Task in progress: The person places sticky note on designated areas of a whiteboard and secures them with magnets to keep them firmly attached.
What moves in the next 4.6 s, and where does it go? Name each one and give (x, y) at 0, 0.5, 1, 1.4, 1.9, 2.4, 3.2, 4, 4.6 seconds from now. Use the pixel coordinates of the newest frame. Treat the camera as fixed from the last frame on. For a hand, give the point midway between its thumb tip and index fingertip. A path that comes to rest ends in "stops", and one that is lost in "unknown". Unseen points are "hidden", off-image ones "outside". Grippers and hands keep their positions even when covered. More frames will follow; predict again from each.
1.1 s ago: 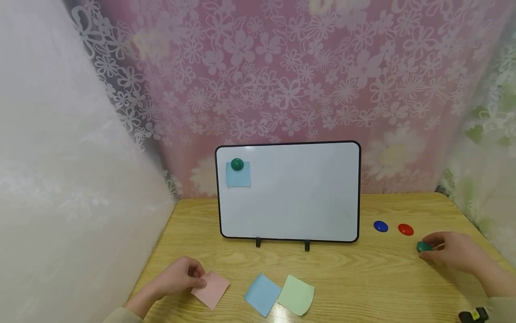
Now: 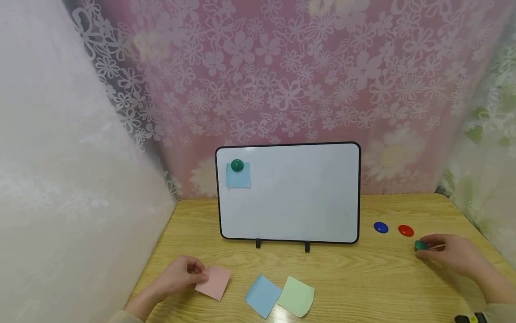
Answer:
pink sticky note: (214, 282) (215, 278) (215, 269) (216, 265) (219, 263) (225, 260) (231, 250) (247, 239) (249, 235)
round green magnet: (421, 246) (417, 244) (412, 241) (410, 240) (406, 236) (399, 233) (394, 231) (374, 211) (369, 209)
left hand: (213, 275) (215, 271) (214, 266) (215, 263) (219, 262) (224, 258) (230, 247) (245, 235) (247, 232)
right hand: (421, 246) (418, 243) (414, 240) (413, 239) (408, 236) (402, 234) (397, 231) (377, 212) (371, 210)

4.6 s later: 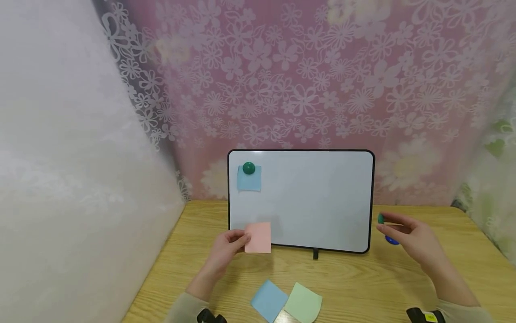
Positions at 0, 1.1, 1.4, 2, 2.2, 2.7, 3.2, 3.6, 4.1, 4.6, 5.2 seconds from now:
pink sticky note: (258, 238) (267, 230) (271, 228) (281, 224) (281, 222) (286, 218) (289, 213) (291, 211) (293, 201) (290, 194) (289, 189)
round green magnet: (381, 218) (360, 215) (356, 214) (354, 213) (352, 211) (348, 210) (337, 209) (324, 211) (303, 199) (294, 185) (293, 180)
left hand: (256, 236) (265, 227) (268, 224) (277, 221) (278, 218) (283, 214) (286, 210) (288, 208) (289, 198) (287, 191) (286, 185)
right hand: (383, 219) (363, 216) (360, 214) (358, 212) (356, 211) (351, 210) (341, 209) (327, 211) (308, 200) (298, 186) (296, 181)

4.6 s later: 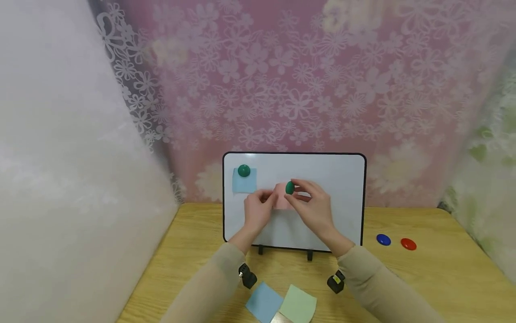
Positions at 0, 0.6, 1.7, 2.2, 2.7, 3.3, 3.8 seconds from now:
pink sticky note: (285, 196) (284, 191) (282, 185) (281, 184) stops
round green magnet: (289, 188) (289, 182) (286, 176) (283, 173) stops
left hand: (283, 193) (281, 187) (279, 180) stops
right hand: (294, 189) (292, 183) (290, 177) (286, 173) stops

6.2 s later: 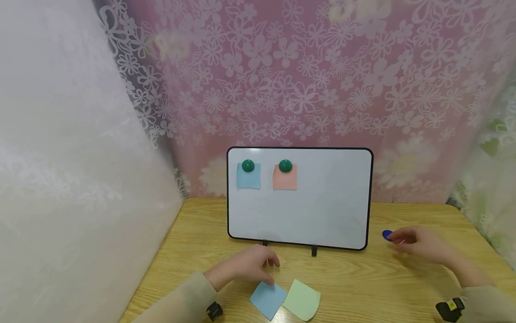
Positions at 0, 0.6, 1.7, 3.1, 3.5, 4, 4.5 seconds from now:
left hand: (282, 275) (280, 283) (276, 284) (272, 284) (271, 283) (270, 281) (270, 278)
right hand: (395, 241) (414, 235) stops

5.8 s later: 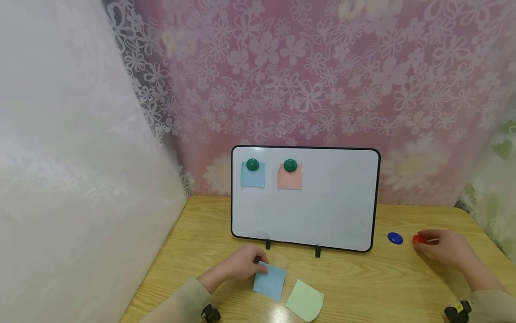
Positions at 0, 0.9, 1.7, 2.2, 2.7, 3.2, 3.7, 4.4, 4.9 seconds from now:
blue sticky note: (270, 281) (270, 274) (270, 267) (274, 263) (279, 259) (280, 255) (286, 251) (302, 244) (316, 233)
round red magnet: (419, 240) (420, 239) (419, 239) (423, 238) (421, 234) (421, 234) (420, 231) (423, 226) (425, 222)
left hand: (273, 269) (273, 263) (272, 254) (276, 251) (281, 247) (281, 244) (287, 240) (301, 232) (315, 222)
right hand: (420, 239) (420, 238) (420, 238) (423, 237) (423, 233) (422, 233) (423, 230) (425, 227) (427, 222)

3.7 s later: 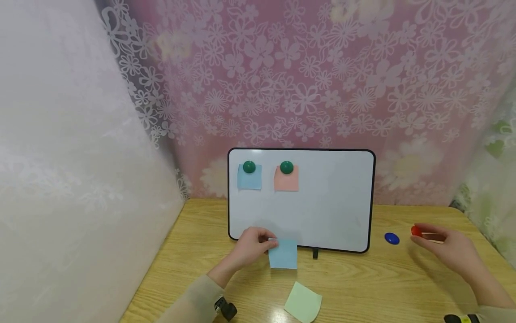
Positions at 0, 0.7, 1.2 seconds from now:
blue sticky note: (283, 253) (298, 246) (312, 234)
left hand: (283, 242) (298, 234) (312, 224)

